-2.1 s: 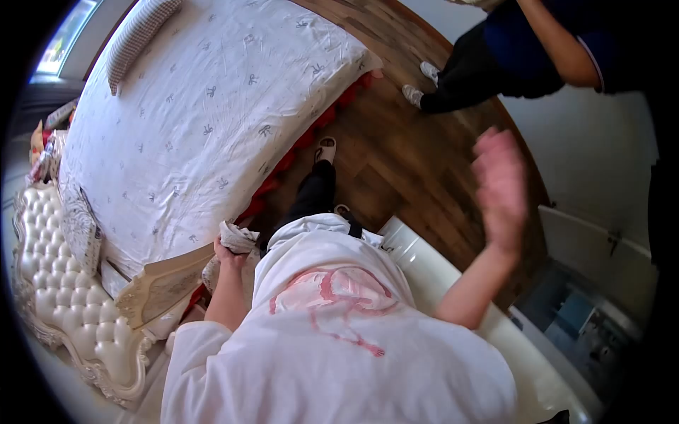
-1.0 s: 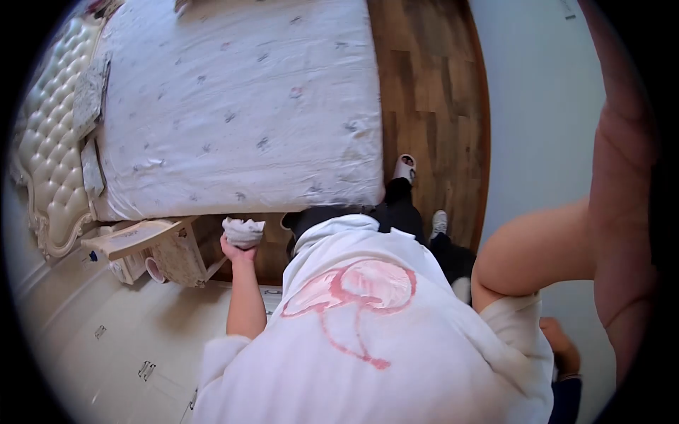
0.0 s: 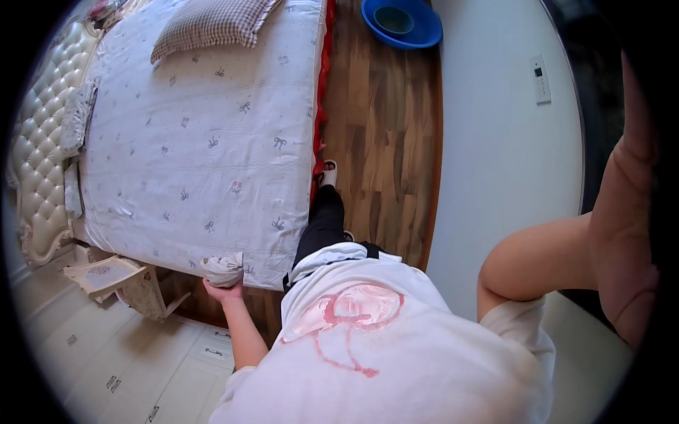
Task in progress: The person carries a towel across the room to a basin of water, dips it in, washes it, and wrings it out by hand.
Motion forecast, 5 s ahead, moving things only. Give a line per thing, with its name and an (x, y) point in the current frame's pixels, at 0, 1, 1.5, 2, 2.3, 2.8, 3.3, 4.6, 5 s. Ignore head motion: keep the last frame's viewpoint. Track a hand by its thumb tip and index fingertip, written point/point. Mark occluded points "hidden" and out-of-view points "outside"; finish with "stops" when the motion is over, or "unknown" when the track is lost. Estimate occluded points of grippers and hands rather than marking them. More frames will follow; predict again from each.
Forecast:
off-white towel: (223, 269) outside outside outside (391, 17) (395, 15) (395, 23) (390, 24) (393, 14)
left hand: (206, 273)/(211, 255) outside outside outside outside/(391, 3) (377, 2)/(381, 6) (373, 3)/(376, 7) stops
right hand: (626, 220)/(640, 174) outside outside outside (396, 18)/(398, 20) (391, 19)/(397, 21) (382, 26)/(390, 25) (391, 31)/(392, 34) (387, 18)/(392, 24)

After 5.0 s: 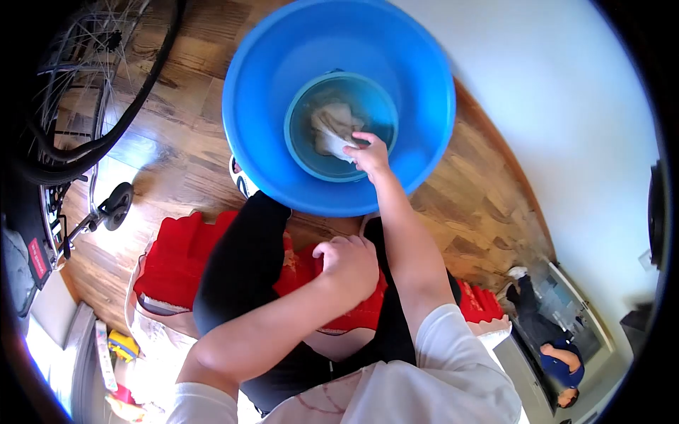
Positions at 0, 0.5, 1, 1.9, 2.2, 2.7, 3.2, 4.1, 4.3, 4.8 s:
off-white towel: (335, 129) (372, 155) (394, 165) (390, 168) (406, 182) (395, 168) (389, 156) (360, 163) (358, 142) (375, 152)
left hand: (369, 268)/(353, 246) (379, 228)/(363, 200) (368, 178)/(367, 168) (405, 208)/(399, 167) (381, 218)/(390, 196) (371, 156)/(379, 166) (396, 208)/(401, 204) (357, 135)/(351, 142) (356, 129)/(342, 155) (336, 131)/(327, 152)
right hand: (343, 150)/(354, 136) (385, 178)/(393, 171) (404, 180)/(397, 171) (389, 141)/(362, 146) (398, 148)/(379, 149) (387, 201)/(374, 167) (390, 151)/(375, 150) (371, 209)/(372, 202) (371, 204)/(369, 194) (370, 176)/(375, 157)

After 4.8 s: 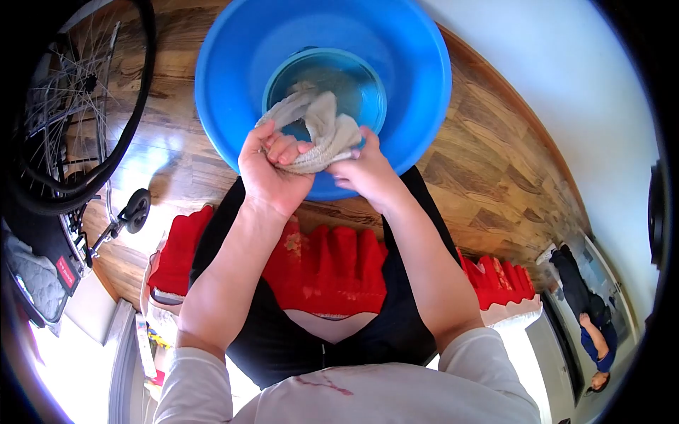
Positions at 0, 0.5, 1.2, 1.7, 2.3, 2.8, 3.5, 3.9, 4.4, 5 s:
off-white towel: (321, 135) (308, 135) (310, 169) (317, 152) (328, 159) (324, 144) (339, 160) (319, 158) (308, 162) (317, 165)
left hand: (270, 122)/(263, 147) (254, 120)/(269, 121) (272, 123)/(302, 105) (273, 117)/(296, 100) (297, 130)/(336, 117) (263, 115)/(281, 97) (329, 150)/(334, 143) (306, 133)/(302, 144) (282, 113)/(280, 127) (283, 118)/(285, 135)
right hand: (327, 160)/(344, 136) (333, 150)/(321, 131) (312, 271)/(301, 219) (359, 204)/(366, 205) (329, 135)/(322, 118) (364, 169)/(358, 168) (345, 211)/(382, 128) (342, 211)/(344, 185) (339, 213)/(339, 193) (320, 198)/(328, 156)

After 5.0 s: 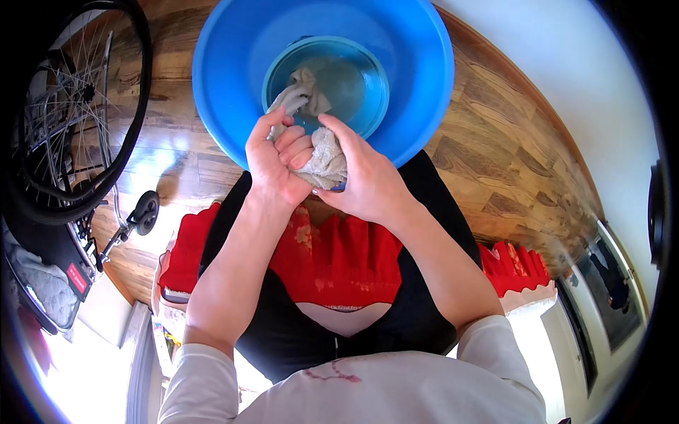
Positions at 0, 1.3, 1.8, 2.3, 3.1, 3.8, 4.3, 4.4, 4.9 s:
off-white towel: (317, 152) (298, 129) (287, 124) (301, 133) (284, 127) (295, 116) (292, 111) (291, 109) (303, 116)
left hand: (279, 107)/(282, 124) (296, 103)/(299, 105) (300, 102)/(290, 132) (300, 101)/(300, 106) (264, 105)/(290, 99) (285, 114)/(305, 141) (294, 108)/(284, 154) (298, 109)/(291, 148) (325, 129)/(327, 140)
right hand: (323, 186)/(328, 141) (327, 178)/(334, 163) (333, 180)/(337, 173) (325, 171)/(329, 165) (317, 178)/(328, 177) (311, 183)/(327, 179) (317, 186)/(328, 187) (317, 185)/(326, 186) (355, 122)/(329, 131)

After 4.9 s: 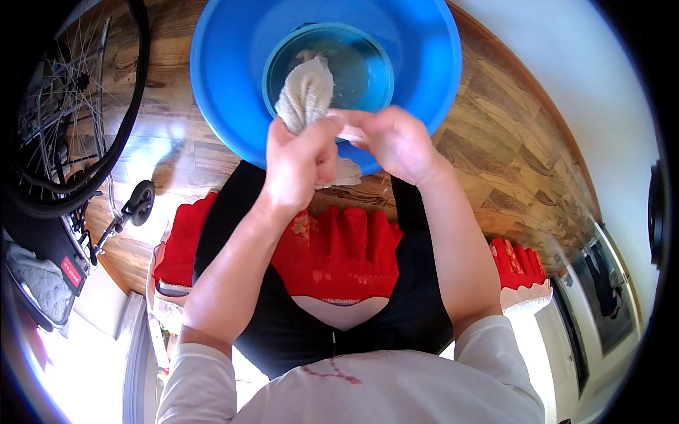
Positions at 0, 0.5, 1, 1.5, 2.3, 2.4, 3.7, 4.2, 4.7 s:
off-white towel: (308, 104) (362, 127) (365, 161) (357, 139) (353, 153) (351, 145) (371, 167) (375, 170) (377, 180)
left hand: (332, 118)/(333, 131) (380, 172)/(370, 187) (387, 192)/(381, 203) (388, 179)/(370, 207) (376, 162)/(376, 186) (373, 171)/(375, 203) (386, 185)/(384, 197) (390, 206)/(374, 219) (397, 234)/(379, 241)
right hand: (362, 112)/(334, 120) (360, 84)/(337, 94) (344, 82)/(369, 113) (352, 89)/(326, 106) (337, 88)/(341, 108) (340, 89)/(317, 111) (343, 89)/(355, 101) (347, 88)/(331, 98) (340, 89)/(334, 100)

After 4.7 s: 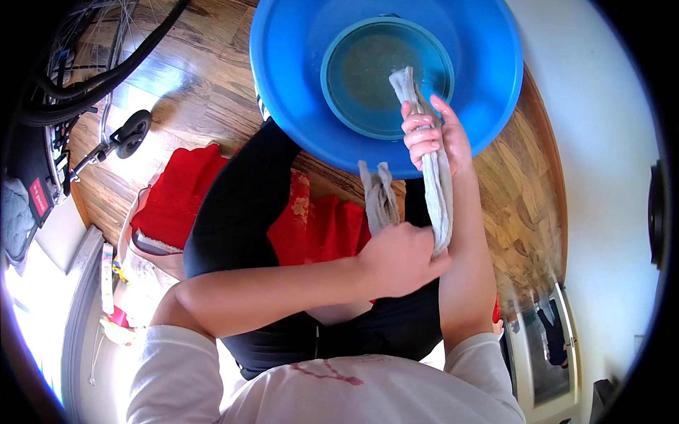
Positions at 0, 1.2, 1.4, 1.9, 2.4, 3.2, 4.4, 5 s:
off-white towel: (438, 199) (431, 227) (429, 226) (432, 231) (417, 235) (411, 235) (407, 234) (433, 229)
left hand: (441, 253)/(418, 255) (417, 308)/(394, 303) (416, 307)/(394, 301) (398, 321)/(383, 312) (387, 323)/(375, 315) (385, 328)/(375, 317) (380, 324)/(374, 315) (431, 309)/(398, 287)
right hand: (425, 98)/(421, 107) (432, 100)/(437, 114) (432, 99)/(433, 111) (461, 96)/(428, 99) (432, 98)/(432, 117) (436, 86)/(419, 101) (437, 87)/(443, 116) (474, 104)/(466, 105)

